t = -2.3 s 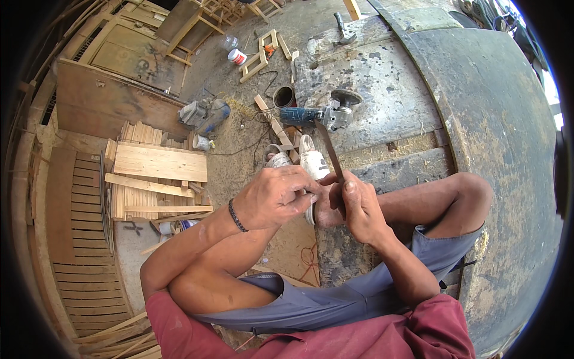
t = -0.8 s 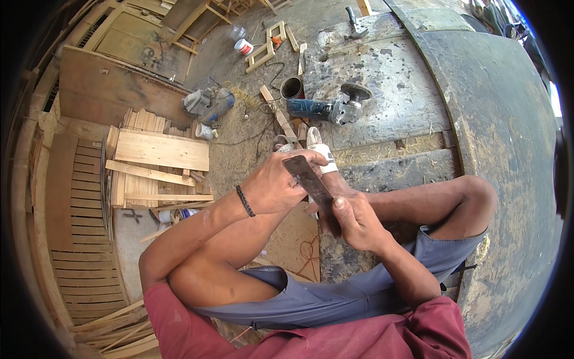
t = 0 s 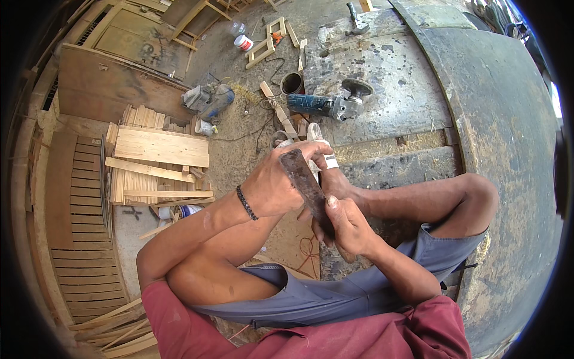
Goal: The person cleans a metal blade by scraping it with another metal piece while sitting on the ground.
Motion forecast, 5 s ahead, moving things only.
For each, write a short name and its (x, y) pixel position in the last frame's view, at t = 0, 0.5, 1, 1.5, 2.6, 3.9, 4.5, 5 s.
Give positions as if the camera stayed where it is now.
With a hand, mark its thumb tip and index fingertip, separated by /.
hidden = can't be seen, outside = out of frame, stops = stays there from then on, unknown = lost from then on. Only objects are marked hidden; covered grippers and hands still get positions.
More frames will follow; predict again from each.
flat rusty metal blade: (310, 191) (309, 193) (300, 206) (312, 190) (307, 194) (321, 188) (300, 207) (308, 198)
left hand: (325, 198)/(330, 149) (321, 188)/(328, 148) (310, 181)/(329, 147) (326, 194)/(331, 147) (317, 183)/(330, 147) (327, 187)/(331, 148) (314, 183)/(330, 150) (308, 181)/(331, 149)
right hand: (333, 196)/(311, 230) (331, 197)/(305, 227) (324, 207)/(297, 233) (331, 198)/(303, 221) (326, 204)/(301, 229) (336, 199)/(310, 222) (323, 211)/(304, 230) (325, 209)/(307, 228)

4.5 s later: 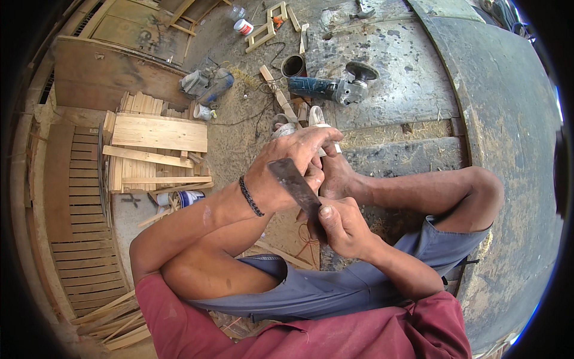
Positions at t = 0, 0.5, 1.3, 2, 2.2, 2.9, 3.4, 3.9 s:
flat rusty metal blade: (302, 195) (311, 185) (316, 183) (338, 170) (329, 175) (315, 180) stops
right hand: (327, 201)/(305, 219) (330, 198)/(308, 217) (332, 196)/(311, 215) (336, 190)/(322, 198) (330, 194)/(318, 202) (323, 197)/(313, 209) stops

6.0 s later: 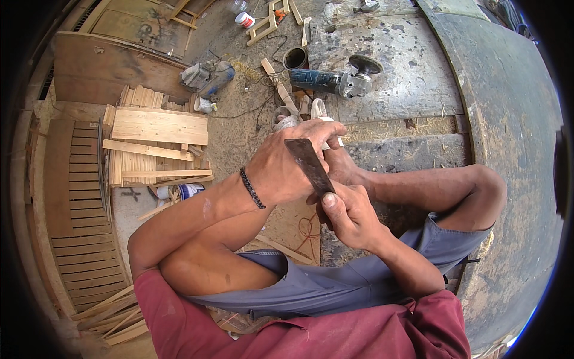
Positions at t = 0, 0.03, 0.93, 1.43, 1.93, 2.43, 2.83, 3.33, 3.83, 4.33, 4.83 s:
flat rusty metal blade: (316, 177) (316, 177) (323, 172) (319, 173) (317, 176) (322, 172) (322, 172) (312, 180) (304, 188) (340, 157) (336, 158)
right hand: (322, 196)/(314, 202) (322, 196)/(314, 201) (332, 186)/(315, 203) (327, 190)/(313, 207) (326, 191)/(312, 208) (330, 187)/(315, 206) (331, 186)/(315, 206) (323, 196)/(310, 209) (314, 203)/(305, 214) (348, 171)/(326, 193) (345, 172)/(326, 194)

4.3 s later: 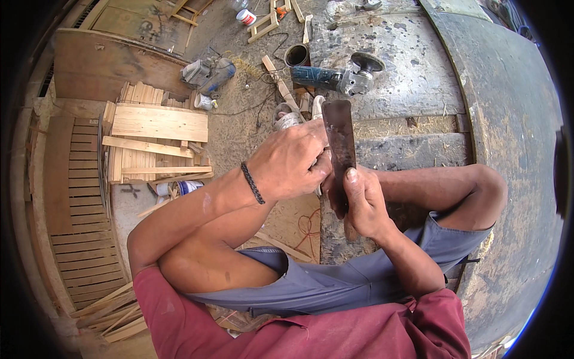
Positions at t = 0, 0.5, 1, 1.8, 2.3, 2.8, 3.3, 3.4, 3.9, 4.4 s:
small metal piece: hidden hidden hidden (314, 164) (314, 163) (315, 160) (319, 155) (317, 158) (321, 151) (323, 148)
left hand: (326, 158)/(334, 136) (326, 162)/(335, 141) (332, 159)/(337, 146) (326, 160)/(333, 153) (322, 161)/(330, 152) (323, 158)/(330, 151) (328, 154)/(325, 147) (326, 156)/(322, 150) (324, 154)/(330, 146) (324, 152)/(330, 144)
right hand: (349, 168)/(327, 190) (346, 169)/(327, 191) (346, 169)/(327, 190) (342, 167)/(327, 186) (338, 168)/(327, 186) (340, 165)/(326, 185) (348, 160)/(329, 182) stops

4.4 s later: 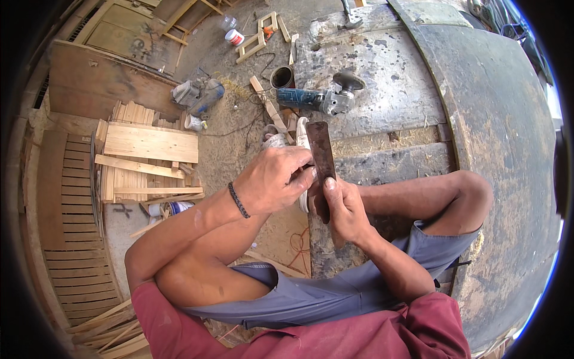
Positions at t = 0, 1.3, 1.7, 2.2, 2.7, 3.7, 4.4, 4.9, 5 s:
flat rusty metal blade: (324, 166) (325, 168) (331, 161) (320, 169) (322, 169) (319, 170) (328, 162) (335, 158) (327, 166)

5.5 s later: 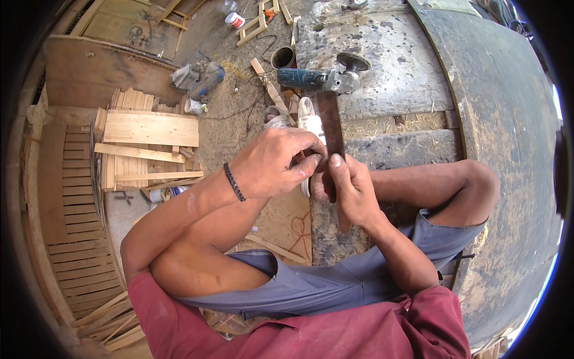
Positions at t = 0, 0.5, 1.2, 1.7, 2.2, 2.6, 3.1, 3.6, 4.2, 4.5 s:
flat rusty metal blade: (334, 142) (335, 141) (325, 145) stops
small metal piece: (315, 153) (315, 154) (310, 155) (309, 154) (309, 156) (309, 155) (307, 153) (305, 156) (308, 146) (306, 145)
right hand: (330, 158)/(317, 170) (332, 156)/(318, 171) (322, 161)/(318, 180) (318, 163)/(312, 172) stops

